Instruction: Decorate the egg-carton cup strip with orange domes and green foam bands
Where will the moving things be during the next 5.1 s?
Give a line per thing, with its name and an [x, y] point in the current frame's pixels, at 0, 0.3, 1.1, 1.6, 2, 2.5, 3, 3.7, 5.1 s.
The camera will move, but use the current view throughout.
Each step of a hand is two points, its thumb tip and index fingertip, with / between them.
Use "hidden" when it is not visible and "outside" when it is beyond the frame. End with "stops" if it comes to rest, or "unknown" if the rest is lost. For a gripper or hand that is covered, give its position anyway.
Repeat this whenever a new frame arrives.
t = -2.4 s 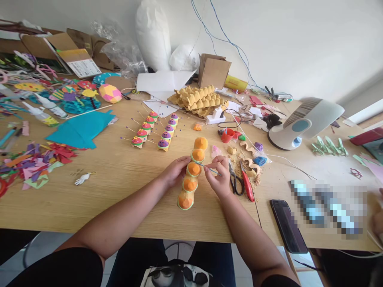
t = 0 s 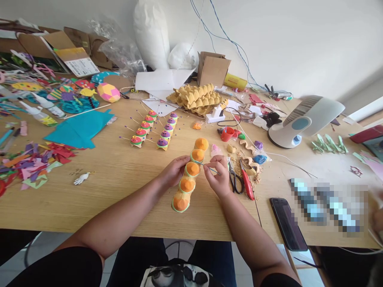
left hand: [191, 157]/[194, 161] [191, 157]/[193, 162] [190, 156]/[188, 166] [190, 155]/[188, 166] [191, 156]/[188, 166] [191, 155]/[189, 166] [191, 155]/[191, 166] [191, 159]/[192, 161] [193, 159]/[194, 161]

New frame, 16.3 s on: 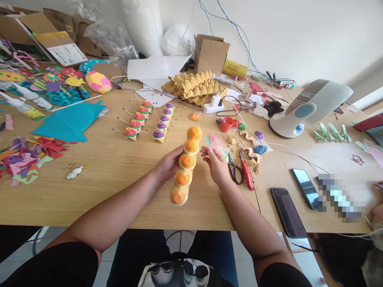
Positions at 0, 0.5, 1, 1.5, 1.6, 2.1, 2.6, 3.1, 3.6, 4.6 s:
egg-carton strip with orange domes: [187, 163] [195, 167] stops
left hand: [185, 144]/[191, 149] [189, 150]/[195, 152] [190, 149]/[195, 152] [191, 149]/[196, 152] [191, 149]/[197, 153] [192, 150]/[197, 153] [192, 151]/[196, 152] [192, 151]/[194, 152] [194, 155]/[193, 155] [190, 150]/[196, 153]
right hand: [209, 148]/[203, 148] [204, 153]/[202, 154] [205, 151]/[202, 155] [205, 149]/[201, 153] [205, 150]/[202, 153] [204, 149]/[201, 152] [204, 151]/[202, 152] [200, 155]/[199, 154] stops

